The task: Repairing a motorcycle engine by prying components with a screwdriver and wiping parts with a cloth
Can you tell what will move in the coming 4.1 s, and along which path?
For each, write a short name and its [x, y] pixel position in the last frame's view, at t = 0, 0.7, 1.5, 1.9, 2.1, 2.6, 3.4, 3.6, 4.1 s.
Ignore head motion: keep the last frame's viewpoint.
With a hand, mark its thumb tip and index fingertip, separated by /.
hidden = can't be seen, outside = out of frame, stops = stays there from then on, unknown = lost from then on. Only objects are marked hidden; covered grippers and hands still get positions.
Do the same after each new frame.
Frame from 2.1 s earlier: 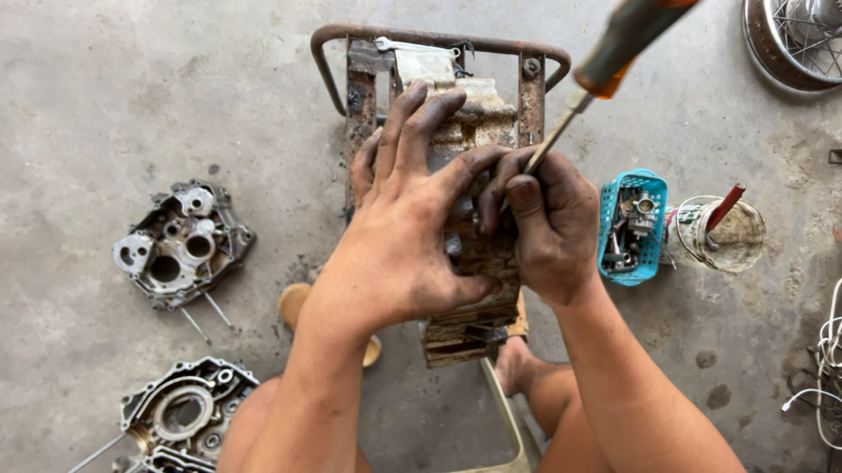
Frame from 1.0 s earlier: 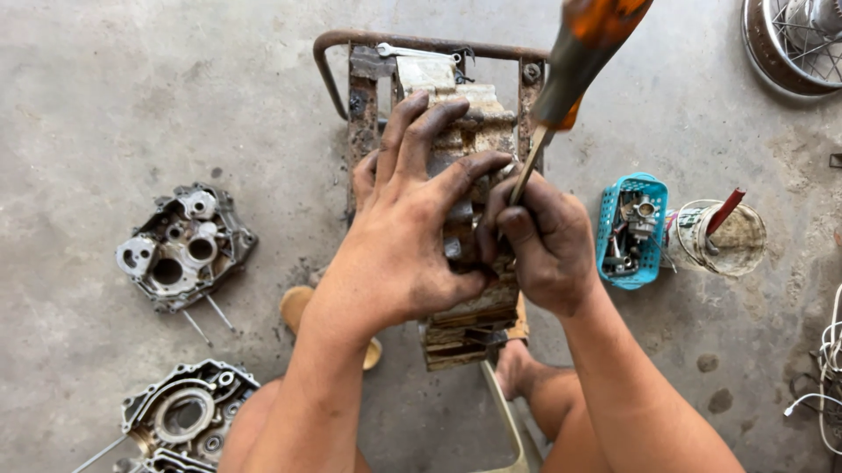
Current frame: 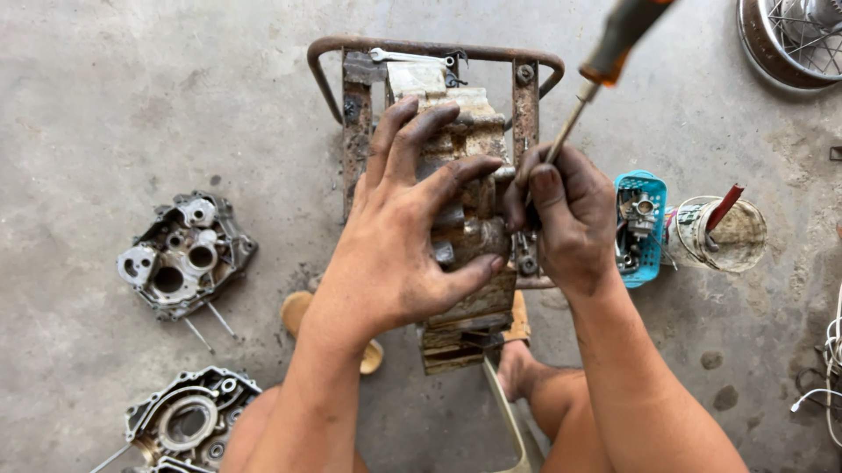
grimy silver engine crankcase with two long studs: [460, 217] [460, 220] [462, 171] [440, 186] [425, 187] [440, 194] [464, 209] [468, 207] [481, 207]
screwdriver with orange and black handle: [591, 87] [598, 102] [591, 115] [572, 145] [568, 146] [602, 147] [613, 131] [624, 135] [612, 140]
left hand: [486, 270]/[495, 164] [440, 155]/[401, 116] [468, 228]/[423, 119] [400, 172]/[368, 100] [407, 151]/[338, 86] [424, 146]/[363, 82] [444, 149]/[405, 78] [457, 148]/[424, 73] [478, 164]/[440, 85]
right hand: [534, 173]/[520, 180] [554, 144]/[534, 160] [529, 175]/[509, 186] [518, 194]/[499, 204] [507, 200]/[490, 212] [544, 181]/[520, 205] [543, 156]/[518, 177] [548, 165]/[527, 184] [546, 162]/[531, 124]

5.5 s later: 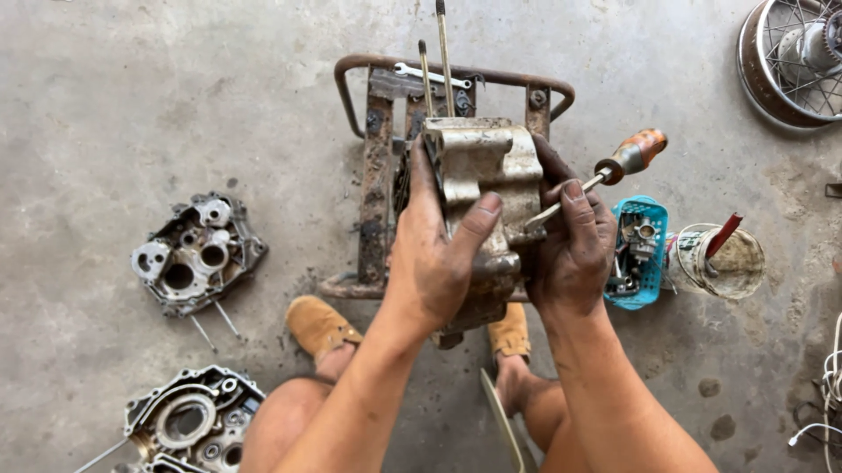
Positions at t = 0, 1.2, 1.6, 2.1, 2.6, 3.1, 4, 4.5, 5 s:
grimy silver engine crankcase with two long studs: [484, 221] [564, 203] [572, 207] [569, 207] [533, 203] [527, 205] [540, 223] stops
screwdriver with orange and black handle: [605, 173] [708, 188] [715, 194] [719, 194] [661, 181] [660, 175] [463, 152] [404, 195] [393, 226]
left hand: [488, 205]/[432, 135] [573, 202]/[518, 111] [585, 206]/[541, 116] [573, 200]/[529, 113] [534, 186]/[501, 109] [517, 156]/[472, 115] [418, 188]/[436, 184] [423, 247]/[416, 242] [429, 262]/[394, 243]
right hand: [573, 191]/[554, 210] [669, 201]/[640, 217] [678, 207]/[651, 226] [670, 206]/[645, 216] [618, 194]/[601, 209] [614, 175]/[598, 188] [431, 226]/[428, 240] [404, 254]/[396, 260] [410, 264]/[401, 268]

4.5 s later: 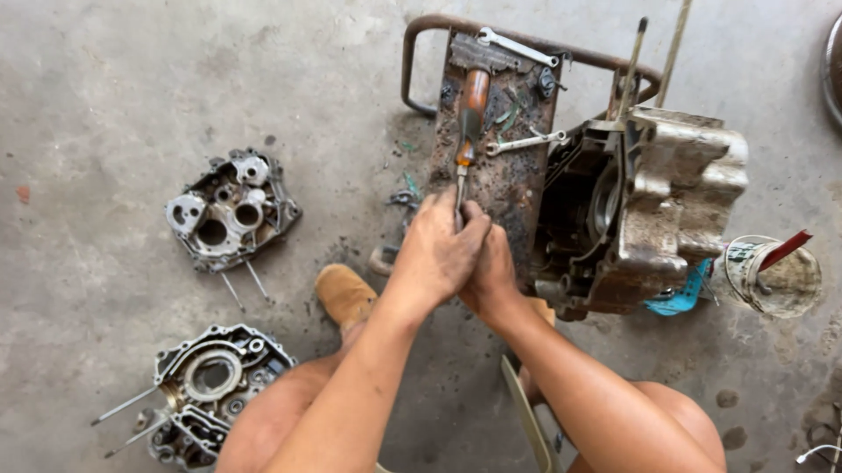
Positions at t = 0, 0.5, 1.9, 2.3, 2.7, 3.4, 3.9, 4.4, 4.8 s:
grimy silver engine crankcase with two long studs: [638, 213] [638, 213] [638, 213] [638, 213] [638, 213] [638, 213] [638, 213] [554, 161] [596, 143]
screwdriver with orange and black handle: [464, 160] [442, 191] hidden hidden [468, 133] stops
black cloth rag: hidden hidden [524, 208] [533, 221] [546, 222] [541, 231] [552, 225] [553, 244] [589, 206]
left hand: [483, 219]/[470, 212] [480, 235]/[439, 211] [586, 241]/[553, 206] [605, 259]/[554, 224] [644, 297]/[647, 217] [550, 212]/[587, 140] [590, 202]/[578, 107] [559, 209]/[569, 110] [581, 195]/[609, 64]
right hand: [452, 224]/[442, 229] [456, 235]/[443, 238] [540, 227]/[542, 196] [541, 228]/[545, 213] [543, 216]/[556, 214] [542, 218]/[555, 234] [550, 225]/[558, 233] [562, 212]/[546, 223] [607, 189]/[586, 200]

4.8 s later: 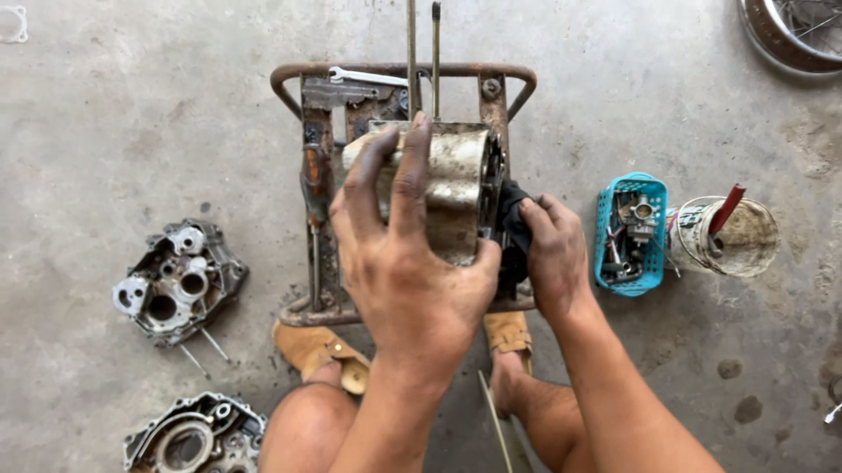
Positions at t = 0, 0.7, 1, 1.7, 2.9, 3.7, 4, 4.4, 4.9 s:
grimy silver engine crankcase with two long studs: [434, 210] [429, 220] [429, 216] [475, 202] [480, 206] [503, 250] [507, 254] [510, 252] [515, 241]
black cloth rag: [514, 230] [500, 199] [495, 199] [546, 180] [556, 145] [528, 169] [512, 189] [549, 154] [586, 139]
left hand: [472, 240]/[422, 132] [400, 197]/[346, 153] [370, 191]/[386, 183] [432, 168]/[457, 161] [436, 174]/[427, 118] [453, 187]/[485, 164] [446, 176]/[479, 156] [442, 184]/[478, 161] [463, 160]/[485, 144]
right hand: [526, 211]/[512, 224] [479, 208]/[485, 218] [459, 204]/[477, 211] [530, 179]/[520, 192] [552, 158]/[553, 129] [508, 175]/[521, 166] [491, 215]/[511, 163] [517, 163]/[524, 147] [588, 142]/[574, 145]

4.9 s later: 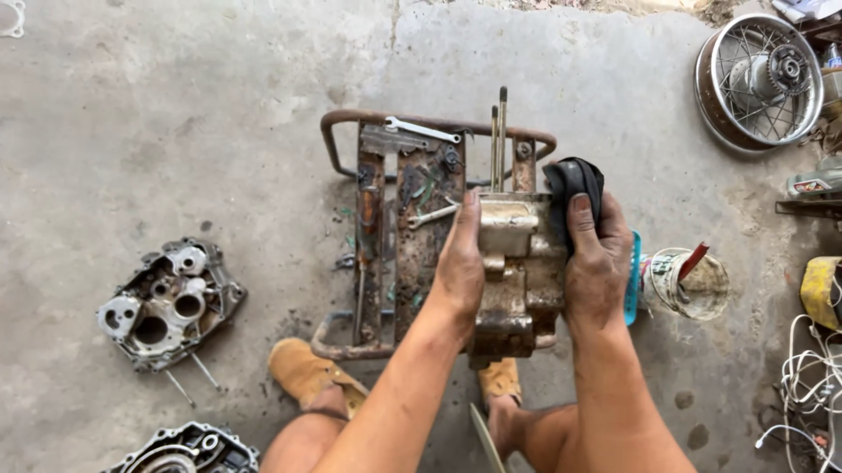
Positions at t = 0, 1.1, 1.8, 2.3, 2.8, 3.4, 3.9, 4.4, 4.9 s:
grimy silver engine crankcase with two long studs: [516, 273] [531, 261] [520, 263] [520, 278] [530, 269] [526, 280] [517, 272] [520, 264] [514, 262]
black cloth rag: [575, 188] [586, 185] [597, 191] [522, 208] [525, 262] [544, 257] [547, 244] [562, 260] [531, 263]
left hand: [473, 200]/[483, 185] [495, 188]/[514, 160] [475, 185]/[465, 151] [465, 221]/[498, 170] [448, 217]/[522, 169] [464, 217]/[492, 162] [451, 218]/[483, 163] [453, 230]/[474, 166] [465, 254]/[470, 185]
right hand: [577, 191]/[563, 192] [595, 188]/[580, 171] [612, 182]/[595, 169] [505, 212]/[504, 195] [516, 293]/[515, 286] [516, 268]/[531, 282] [526, 263]/[533, 265] [547, 285]/[550, 292] [513, 272]/[517, 261]

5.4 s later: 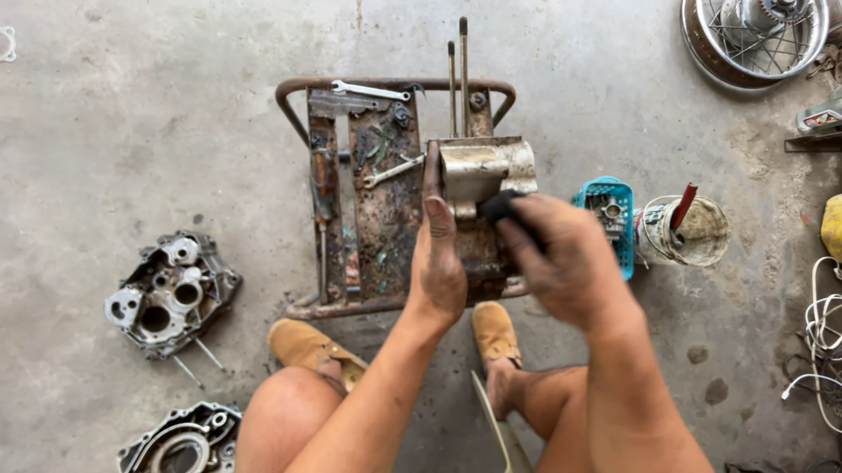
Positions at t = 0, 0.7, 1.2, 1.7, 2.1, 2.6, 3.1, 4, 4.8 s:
grimy silver engine crankcase with two long studs: [483, 217] [483, 214] [481, 211] [477, 204] [480, 207] [482, 200] [483, 202] [483, 204] [490, 209]
black cloth rag: [505, 213] [513, 212] [500, 218] [494, 217] [546, 172] [514, 213] [543, 189] [525, 152] [526, 137]
left hand: [430, 195]/[435, 140] [430, 187]/[433, 130] [433, 184]/[431, 127] [428, 180]/[428, 123] [434, 195]/[431, 140] [462, 190]/[446, 129] [458, 190]/[442, 133] [467, 189]/[451, 141] [492, 183]/[457, 153]
right hand: [493, 227]/[490, 221] [505, 229]/[501, 215] [488, 229]/[479, 231] [478, 237]/[477, 250] [535, 188]/[522, 164] [507, 239]/[505, 231] [549, 203]/[530, 191] [504, 152]/[533, 159] [510, 131]/[538, 146]

